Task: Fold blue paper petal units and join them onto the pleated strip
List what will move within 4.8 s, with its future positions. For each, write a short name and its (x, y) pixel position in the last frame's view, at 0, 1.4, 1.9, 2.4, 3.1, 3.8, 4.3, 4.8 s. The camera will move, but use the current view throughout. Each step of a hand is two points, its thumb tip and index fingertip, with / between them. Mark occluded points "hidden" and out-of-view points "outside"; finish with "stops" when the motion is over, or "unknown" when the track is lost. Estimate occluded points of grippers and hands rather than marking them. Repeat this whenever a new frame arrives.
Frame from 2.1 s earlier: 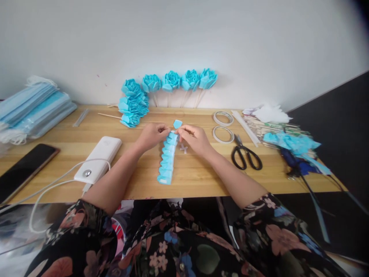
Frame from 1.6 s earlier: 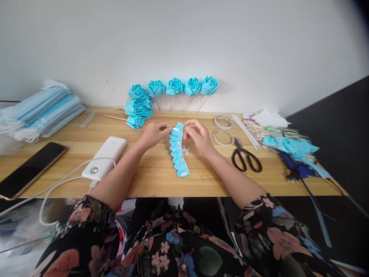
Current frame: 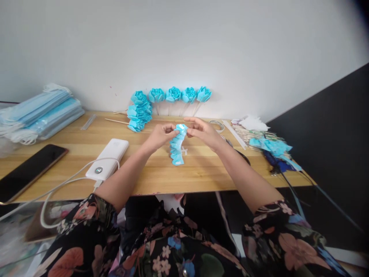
pleated strip of blue petals: (176, 145) (154, 150) (153, 149) (154, 149) (152, 139) (160, 134) stops
left hand: (181, 132)/(176, 135) (170, 160)/(174, 157) (175, 159)/(172, 160) (172, 178)/(173, 172) (154, 162)/(154, 157) (153, 156)/(154, 151) (163, 144)/(165, 136) (184, 137)/(183, 138)
right hand: (187, 131)/(183, 121) (174, 142)/(173, 128) (174, 144)/(170, 131) (238, 123)/(238, 114) (169, 143)/(163, 129) (181, 133)/(179, 134) (187, 127)/(186, 129) (189, 131)/(187, 133)

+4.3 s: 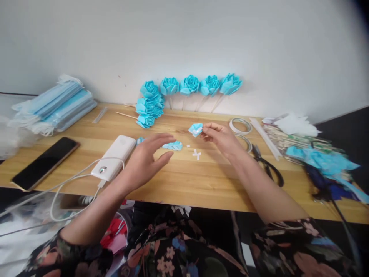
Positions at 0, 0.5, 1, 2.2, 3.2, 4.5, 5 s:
folded blue paper petal: (196, 129) (197, 135) (196, 140) (194, 141) (190, 136) (195, 138) (191, 142)
left hand: (170, 150)/(174, 139) (198, 141)/(196, 141) (197, 146)/(191, 150) (198, 144)/(190, 148) (194, 139)/(188, 143) (196, 139)/(194, 142) (195, 138)/(190, 142)
right hand: (202, 128)/(201, 129) (204, 134)/(202, 136) (198, 139)/(195, 127) (200, 137)/(196, 128) (201, 138)/(197, 140) (197, 142)/(196, 129) (195, 147)/(192, 131)

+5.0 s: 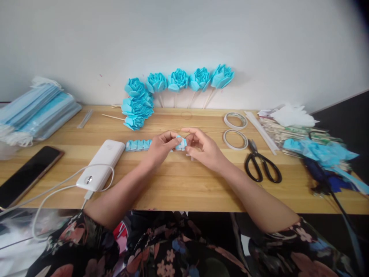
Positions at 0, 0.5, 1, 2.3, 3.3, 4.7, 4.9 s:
folded blue paper petal: (182, 143) (187, 138) (184, 134) (184, 137) (185, 140) (187, 144) (187, 145)
right hand: (185, 148)/(181, 131) (190, 140)/(189, 124) (192, 138)/(191, 141) (190, 142)/(188, 148) (188, 145)/(184, 130) (188, 145)/(185, 126) (187, 146)/(184, 126)

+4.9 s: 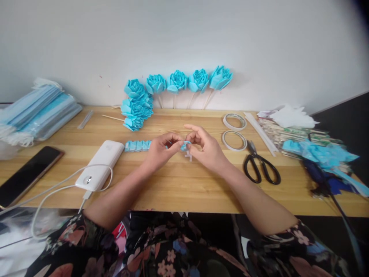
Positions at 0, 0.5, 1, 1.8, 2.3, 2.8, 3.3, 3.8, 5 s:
folded blue paper petal: (185, 145) (182, 141) (184, 139) (183, 137) (183, 138) (183, 145) (184, 141) (184, 139) (183, 138)
right hand: (185, 146)/(182, 127) (189, 140)/(189, 149) (187, 142)/(189, 149) (186, 143)/(188, 149) (188, 143)/(187, 148) (185, 145)/(181, 132) (186, 142)/(184, 129) stops

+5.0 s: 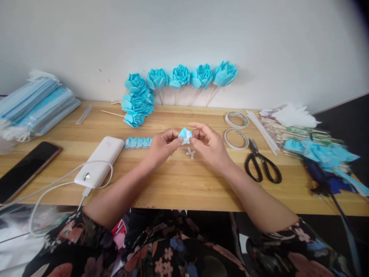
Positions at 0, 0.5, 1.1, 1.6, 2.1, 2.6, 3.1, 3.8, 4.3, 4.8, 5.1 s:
right hand: (191, 139)/(188, 125) (191, 139)/(188, 141) (190, 139)/(187, 142) (191, 139)/(186, 143) (190, 139)/(188, 143) (197, 137)/(197, 138) (191, 140)/(189, 126) (191, 140)/(190, 144) stops

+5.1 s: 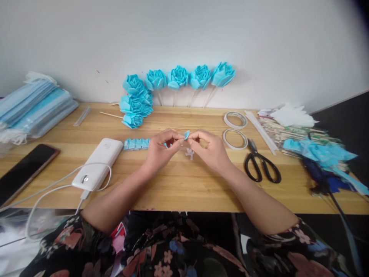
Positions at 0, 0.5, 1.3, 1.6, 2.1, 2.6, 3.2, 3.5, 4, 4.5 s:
folded blue paper petal: (186, 135) (187, 136) (186, 136) (186, 135) (186, 136) (187, 136) (186, 141) stops
right hand: (189, 140)/(189, 145) (189, 141)/(189, 145) (190, 142)/(189, 146) (188, 142)/(189, 144) (188, 142)/(188, 144) (189, 141)/(188, 144) (193, 139)/(191, 133) (188, 143)/(186, 131) (189, 142)/(187, 131) (192, 138)/(190, 130)

